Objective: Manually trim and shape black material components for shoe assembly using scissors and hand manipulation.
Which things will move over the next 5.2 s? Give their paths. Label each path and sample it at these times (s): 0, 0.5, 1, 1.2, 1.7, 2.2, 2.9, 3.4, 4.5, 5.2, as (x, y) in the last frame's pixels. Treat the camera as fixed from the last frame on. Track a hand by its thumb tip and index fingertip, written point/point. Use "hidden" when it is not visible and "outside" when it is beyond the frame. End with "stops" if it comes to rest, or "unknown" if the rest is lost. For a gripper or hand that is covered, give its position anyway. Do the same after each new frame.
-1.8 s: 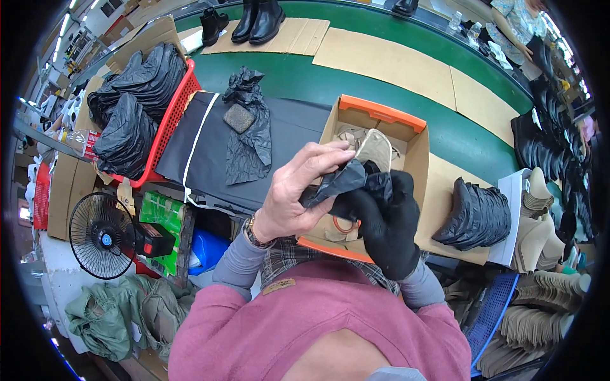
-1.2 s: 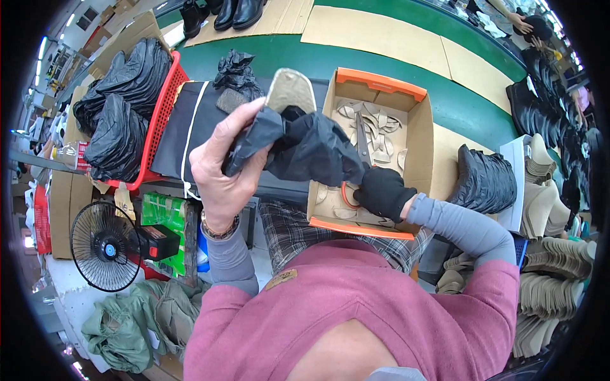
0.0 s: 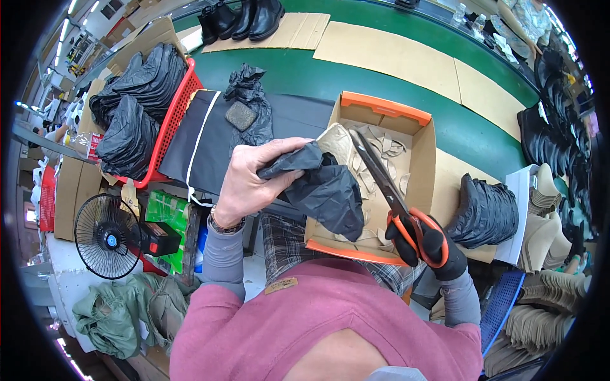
orange-handled scissors: (400, 208) (393, 208) (401, 212) (403, 210) (401, 213) (397, 215) (391, 215) (393, 211) (359, 197) (359, 197)
black paper-wrapped cardboard shoe insert: (319, 179) (322, 187) (337, 199) (341, 202) (339, 202) (339, 215) (342, 223) (347, 227) (340, 215) (357, 206)
left hand: (301, 175)/(307, 143) (300, 178)/(312, 149) (317, 194)/(333, 167) (322, 195)/(337, 167) (321, 197)/(332, 167) (319, 205)/(334, 178) (326, 212)/(334, 187) (330, 217)/(342, 186) (330, 218)/(366, 216) (332, 201)/(364, 163)
right hand: (428, 237)/(392, 236) (409, 269)/(394, 225) (392, 251)/(403, 226) (396, 254)/(404, 230) (389, 255)/(407, 237) (391, 252)/(404, 231) (383, 260)/(399, 240) (382, 256)/(402, 235) (381, 179)/(372, 172) (389, 196)/(392, 173)

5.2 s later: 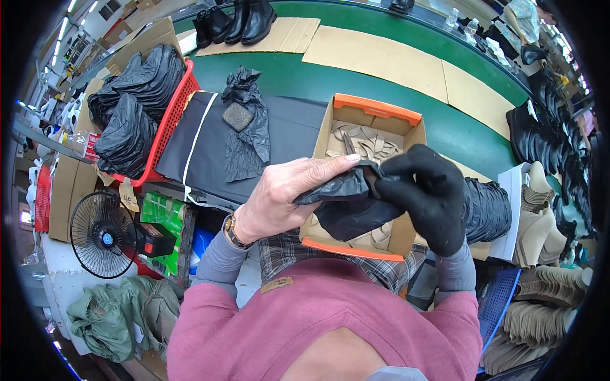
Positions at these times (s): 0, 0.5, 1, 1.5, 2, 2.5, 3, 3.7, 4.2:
black paper-wrapped cardboard shoe insert: (351, 198) (365, 192) (362, 201) (337, 190) (322, 157) (364, 141) (318, 104) (188, 1) (108, 127)
left hand: (327, 196)/(357, 156) (316, 188)/(352, 165) (337, 205)/(346, 140) (332, 159)/(341, 130) (321, 147)/(316, 119) (270, 138)/(317, 140) (295, 131)/(241, 78) (209, 70)/(145, 10) (111, 141)/(102, 134)
right hand: (382, 189)/(384, 167) (443, 196)/(433, 178) (372, 170)/(371, 149) (360, 194)/(368, 138) (342, 205)/(344, 139) (356, 166)/(346, 149) (347, 154)/(345, 92) (365, 133)/(368, 63) (354, 117)/(345, 96)

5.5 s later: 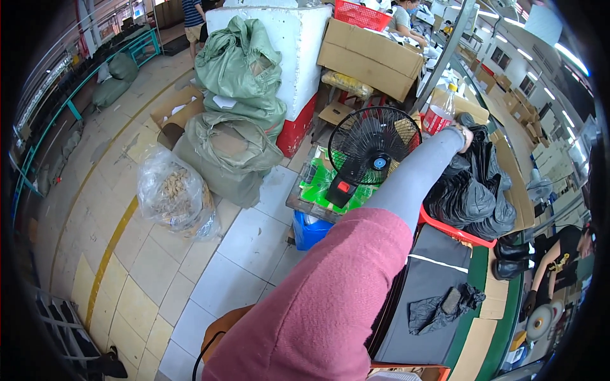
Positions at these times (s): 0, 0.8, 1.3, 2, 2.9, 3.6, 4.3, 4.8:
left hand: (460, 150)/(460, 143) (485, 353)/(507, 353) (447, 374)/outside outside outside outside outside outside
right hand: (463, 366)/(470, 362) outside unknown

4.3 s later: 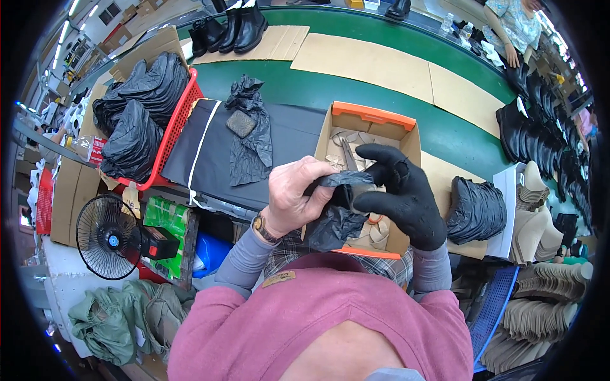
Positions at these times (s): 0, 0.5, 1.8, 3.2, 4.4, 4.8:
orange-handled scissors: (353, 168) (353, 168) (353, 168) (354, 199) (389, 206) (392, 209)
black paper-wrapped cardboard shoe insert: (338, 208) (349, 202) (339, 170) (305, 161) (342, 190) (345, 194)
left hand: (339, 183)/(334, 172) (333, 183)/(339, 168) (323, 177)/(334, 146) (305, 161)/(303, 144) (338, 180)/(334, 166) (341, 179)/(339, 167)
right hand: (356, 202)/(360, 151) (370, 181)/(373, 146) (350, 181)/(357, 170) (362, 229)/(356, 226) (392, 260)/(400, 221) (388, 251)/(403, 227)

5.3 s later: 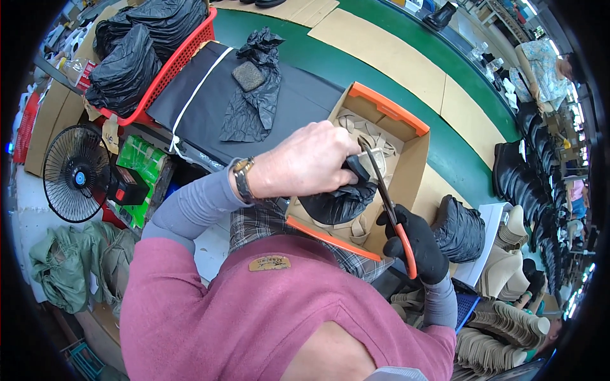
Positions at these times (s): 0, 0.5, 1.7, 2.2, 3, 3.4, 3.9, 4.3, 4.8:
orange-handled scissors: (391, 211) (394, 212) (389, 206) (389, 207) (351, 197) (348, 187) stops
black paper-wrapped cardboard shoe insert: (345, 190) (346, 195) (342, 199) (343, 204) (371, 159) (371, 175) (368, 153) (386, 145) (370, 162)
left hand: (352, 174)/(350, 158) (355, 179)/(349, 163) (356, 193)/(362, 180) (361, 202)/(368, 187) (366, 157)/(398, 96) (373, 176)/(393, 93) (352, 153)/(372, 97) (354, 143)/(351, 128) (376, 123)/(383, 122)
right hand: (385, 244)/(386, 227) (379, 244)/(389, 236) (372, 249)/(380, 227) (367, 245)/(384, 233) (362, 172)/(370, 172) (388, 162)/(378, 162) (426, 230)/(456, 156) (392, 163)/(414, 124) (378, 175)/(368, 148)

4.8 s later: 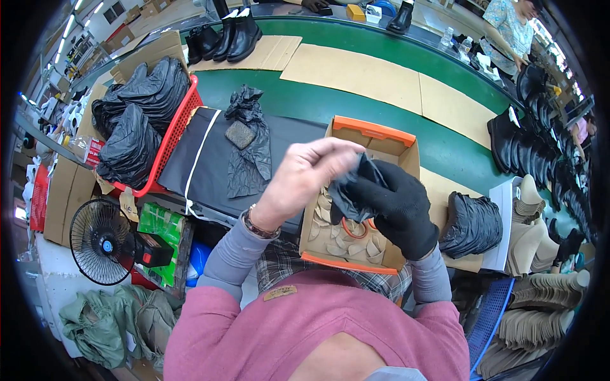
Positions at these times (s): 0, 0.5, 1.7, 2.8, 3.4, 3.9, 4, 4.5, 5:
black paper-wrapped cardboard shoe insert: (355, 189) (351, 191) (381, 144) (337, 110) (119, 140) hidden hidden hidden hidden
left hand: (348, 155)/(358, 150) (345, 171)/(360, 164) (308, 151)/(339, 147) (310, 136)/(308, 86) (118, 164)/(111, 143) (122, 155)/(119, 137) (96, 159)/(93, 140) (229, 74)/(241, 28) (373, 206)/(398, 170)
right hand: (367, 197)/(349, 178) (363, 199)/(355, 187) (365, 182)/(361, 157) (360, 128)/(353, 98) (352, 109)/(343, 90) (384, 142)/(382, 114) (431, 152)/(436, 127) (464, 229)/(474, 224) (445, 227)/(454, 225)

